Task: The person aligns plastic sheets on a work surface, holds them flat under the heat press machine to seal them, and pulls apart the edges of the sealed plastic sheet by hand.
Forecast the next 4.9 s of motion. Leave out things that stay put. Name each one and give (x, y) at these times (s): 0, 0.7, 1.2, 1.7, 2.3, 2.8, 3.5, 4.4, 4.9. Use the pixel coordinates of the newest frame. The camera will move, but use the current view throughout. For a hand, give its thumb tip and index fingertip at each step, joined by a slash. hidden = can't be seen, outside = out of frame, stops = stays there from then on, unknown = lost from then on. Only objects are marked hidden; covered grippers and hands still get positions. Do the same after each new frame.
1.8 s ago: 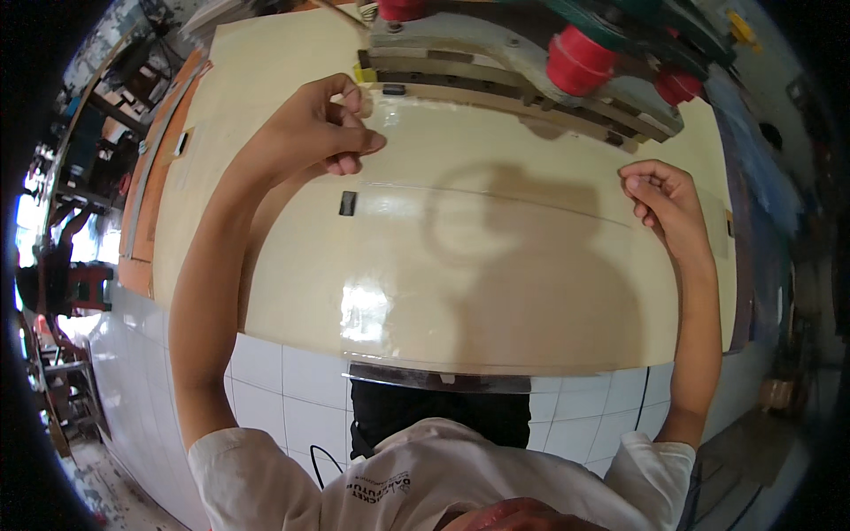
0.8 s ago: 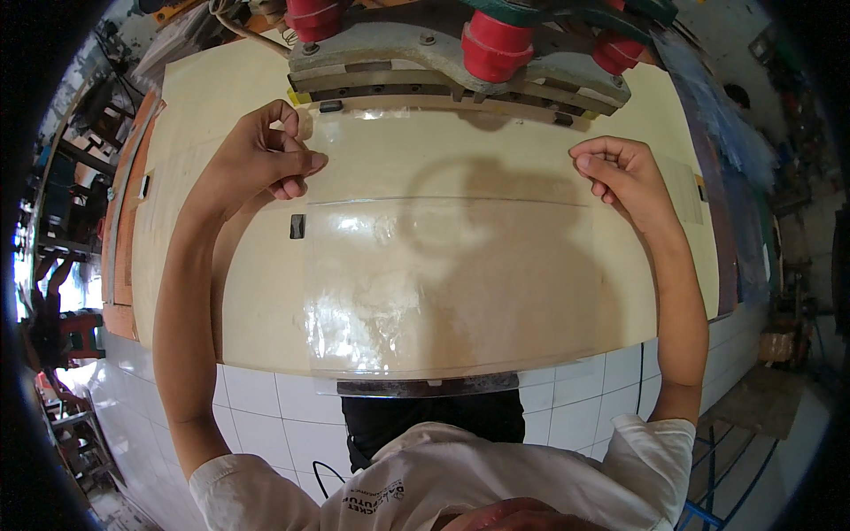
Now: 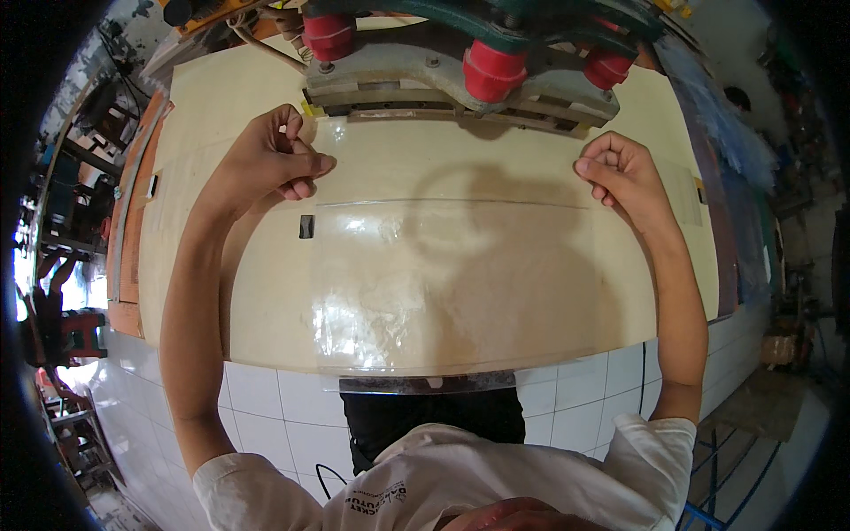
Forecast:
left hand: (328, 159)/(292, 136) (333, 156)/(293, 135) (330, 157)/(292, 139) (321, 151)/(286, 135) (280, 126)/(259, 141) (219, 242)/(213, 252) (201, 259)/(202, 274) (196, 264)/(196, 278) (196, 263)/(197, 280)
right hand: (578, 163)/(586, 162) (581, 163)/(594, 163) (580, 163)/(592, 163) (573, 164)/(585, 166) (622, 134)/(622, 137) (711, 222)/(713, 229) (674, 276)/(677, 283) stops

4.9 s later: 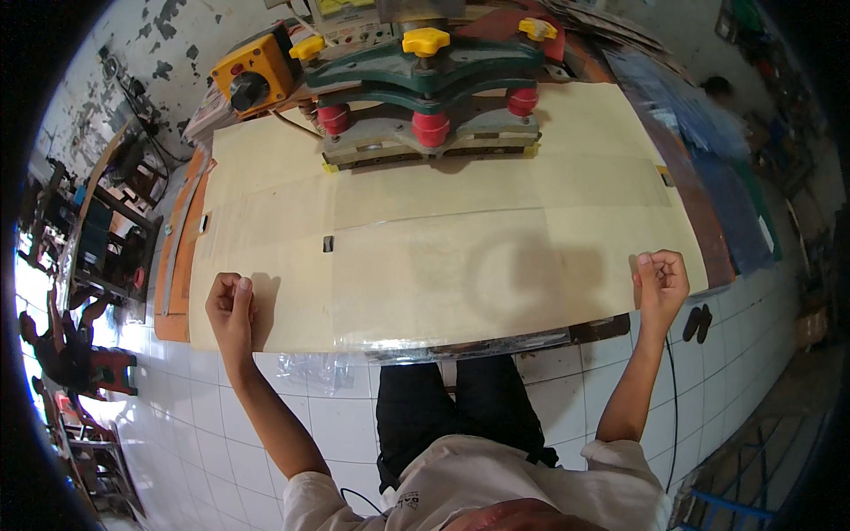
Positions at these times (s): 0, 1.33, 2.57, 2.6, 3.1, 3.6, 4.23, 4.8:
clear plastic sheet: (440, 252) (440, 252) (440, 252) (440, 252) (450, 269) (443, 273) (443, 273) (437, 260)
right hand: (643, 253)/(649, 261) (644, 248)/(651, 256) (653, 194)/(672, 182) (655, 193)/(673, 181) (615, 348)/(611, 342) (739, 235)/(741, 215) (576, 178)/(579, 139) (558, 208)/(561, 187)

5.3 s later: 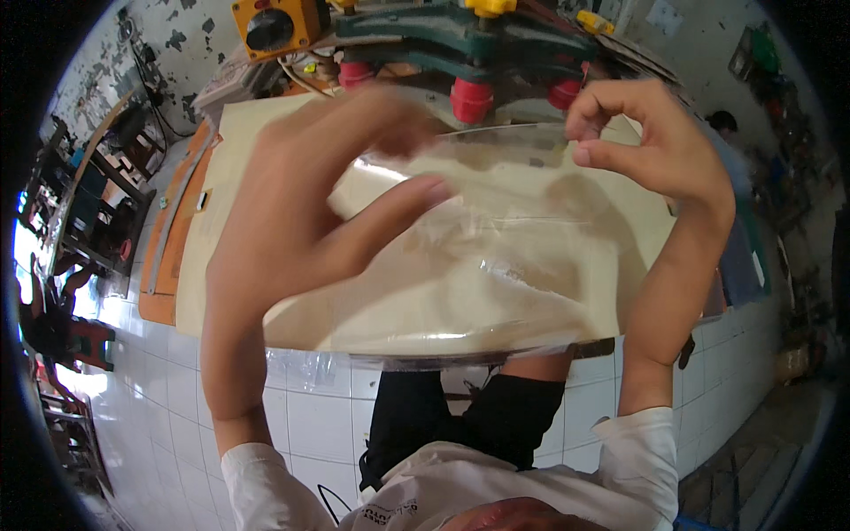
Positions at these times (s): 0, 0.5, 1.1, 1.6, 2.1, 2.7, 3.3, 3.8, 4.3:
clear plastic sheet: (458, 246) (477, 209) (477, 206) (485, 211) (475, 211) (456, 218) (478, 202) (487, 208) (485, 204)
left hand: (432, 195)/(410, 144) (533, 141)/(534, 101) (507, 128)/(503, 116) (508, 130)/(496, 122) (509, 127)/(501, 117) (514, 126)/(484, 127) (499, 131)/(480, 131) (520, 123)/(494, 124) (461, 114)/(441, 117)
right hand: (581, 154)/(580, 136) (601, 150)/(589, 123) (579, 107)/(563, 97) (571, 114)/(570, 104) (573, 109)/(568, 101) (644, 96)/(612, 88) (619, 105)/(621, 100) (572, 119)/(569, 110) (602, 99)/(602, 102)

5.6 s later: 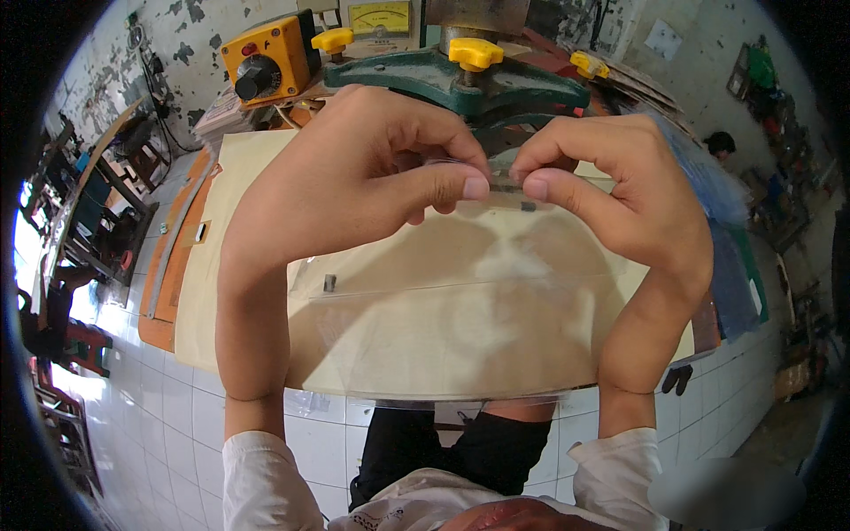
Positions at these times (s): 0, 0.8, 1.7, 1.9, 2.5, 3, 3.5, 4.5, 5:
clear plastic sheet: (465, 284) (465, 289) (474, 293) (478, 291) (465, 290) (466, 289) (468, 288) (486, 269) (489, 253)
left hand: (480, 190)/(469, 184) (452, 179)/(429, 177) (478, 206)/(457, 202) (466, 188)/(445, 186) (404, 168)/(405, 173) (408, 165)/(412, 168) (426, 166)/(412, 167) (444, 135)/(405, 136) (515, 127)/(523, 112)
right hand: (541, 189)/(532, 171) (560, 179)/(553, 170) (522, 194)/(503, 175) (537, 188)/(514, 178) (554, 193)/(537, 188) (555, 187)/(540, 183) (561, 191)/(550, 188) (562, 157)/(551, 156) (603, 155)/(591, 146)

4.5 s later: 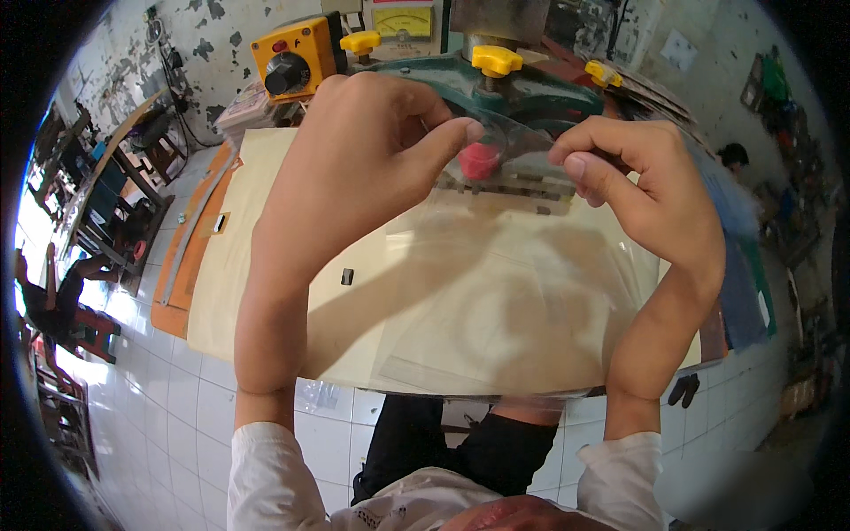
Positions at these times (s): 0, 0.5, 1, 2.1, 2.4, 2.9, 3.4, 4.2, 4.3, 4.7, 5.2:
clear plastic sheet: (502, 265) (506, 249) (507, 250) (519, 249) (523, 244) (525, 258) (505, 253) (490, 281) (491, 280) (473, 276) (470, 281)
left hand: (467, 137)/(429, 137) (533, 131)/(540, 118) (525, 140)/(536, 117) (522, 162)/(534, 119) (501, 147)/(517, 99) (520, 210)/(534, 158) (449, 96)/(468, 36) (450, 163)/(483, 93) (455, 174)/(483, 122) (428, 170)/(423, 169) (463, 170)/(451, 170)
right hand: (577, 162)/(566, 161) (615, 160)/(604, 152) (616, 170)/(605, 154) (651, 183)/(636, 165) (661, 176)/(649, 163) (600, 157)/(580, 142) (615, 153)/(592, 161) (591, 184)/(571, 190) (589, 191)/(565, 196) (561, 182)/(546, 189) (530, 187)/(520, 187)

